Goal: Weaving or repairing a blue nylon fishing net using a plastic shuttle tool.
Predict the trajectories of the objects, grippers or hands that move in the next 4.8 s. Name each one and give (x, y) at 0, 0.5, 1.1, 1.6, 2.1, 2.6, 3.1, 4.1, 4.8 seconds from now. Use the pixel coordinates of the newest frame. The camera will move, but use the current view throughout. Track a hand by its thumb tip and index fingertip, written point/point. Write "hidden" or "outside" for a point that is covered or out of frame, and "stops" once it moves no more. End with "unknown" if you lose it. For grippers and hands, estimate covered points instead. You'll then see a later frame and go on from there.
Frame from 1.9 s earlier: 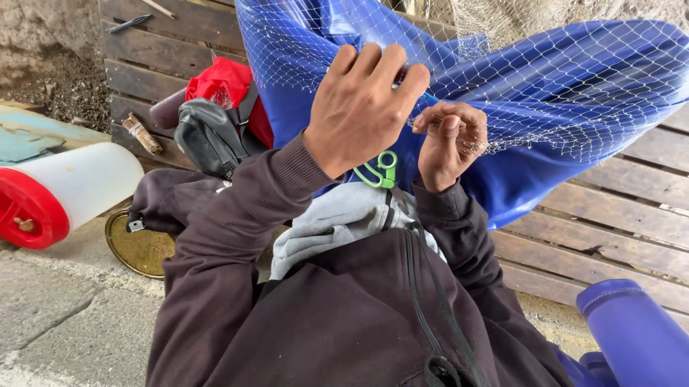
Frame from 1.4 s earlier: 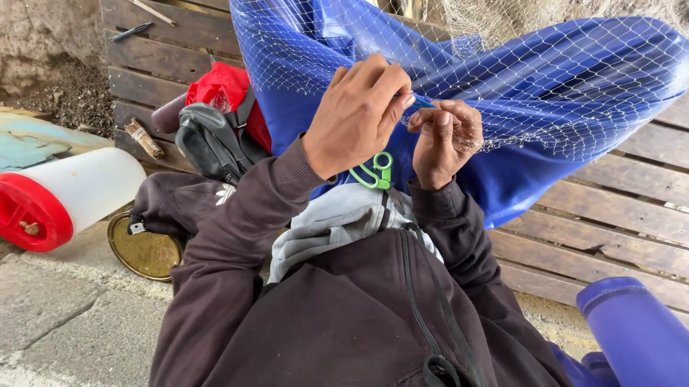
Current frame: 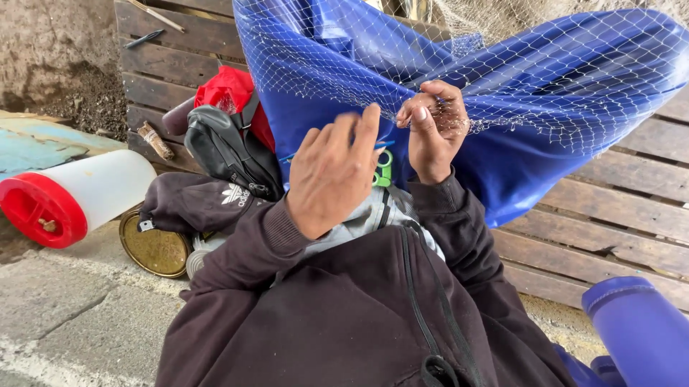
blue plastic netting shuttle: (342, 152) (370, 206) (346, 185) (356, 177) (360, 174) (363, 178) (338, 145) (364, 220) (345, 191)
left hand: (374, 145)/(375, 105) (403, 197)/(421, 190) (371, 174)/(390, 167) (380, 166)/(393, 158) (388, 161)/(403, 153) (393, 165)/(409, 160) (373, 131)/(390, 122) (396, 233)/(403, 243) (396, 200)/(410, 168)
right hand: (418, 109)/(424, 87) (413, 111)/(418, 93) (405, 107)/(408, 105) (410, 115)/(410, 111) (416, 106)/(417, 107) (400, 112)/(399, 109) (410, 110)/(414, 99) (404, 115)/(408, 116) (437, 108)/(429, 110)

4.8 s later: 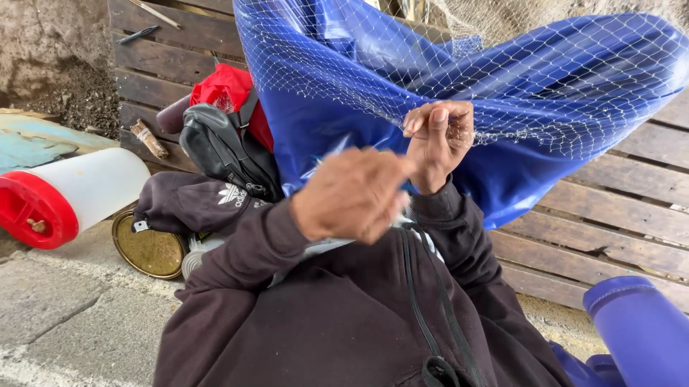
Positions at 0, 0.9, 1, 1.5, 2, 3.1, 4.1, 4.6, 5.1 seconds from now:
blue plastic netting shuttle: (350, 191) (429, 99) (427, 103) (421, 121) (427, 124) (386, 27) (394, 72) (397, 92) (393, 89)
nylon mesh fishing net: (461, 95) (472, 94) (473, 95) (477, 93) (475, 93) (460, 89) (454, 89) (460, 94) (468, 95)
left hand: (401, 200)/(415, 169) (431, 98)/(451, 83) (442, 106)/(454, 104) (432, 110)/(428, 115) (402, 114)/(442, 138) outside (432, 44)/(415, 43) (419, 112)/(387, 91) (425, 83)/(408, 100)
right hand: (443, 109)/(434, 111) (436, 111)/(432, 109) (435, 119)/(438, 115) (429, 113)/(431, 118) (454, 135)/(429, 112) (416, 106)/(413, 106) (413, 110)/(412, 114) (414, 113)/(413, 115) (420, 112)/(417, 115)

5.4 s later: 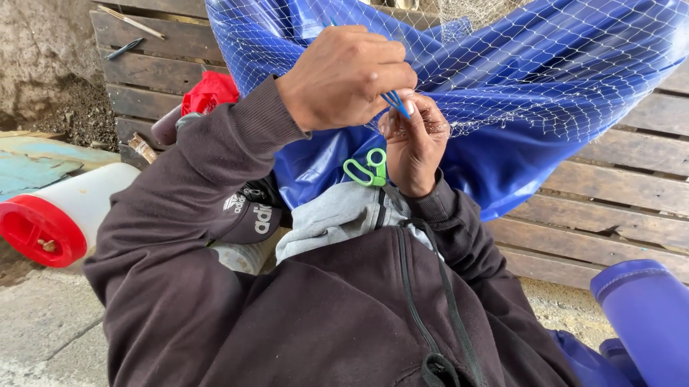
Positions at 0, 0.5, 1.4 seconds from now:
blue plastic netting shuttle: (382, 88) (372, 64) (436, 212)
left hand: (390, 77)/(396, 86) (414, 89)/(408, 108) (443, 184)/(447, 185)
right hand: (408, 104)/(398, 98) (399, 102)/(401, 124) (410, 118)/(412, 115)

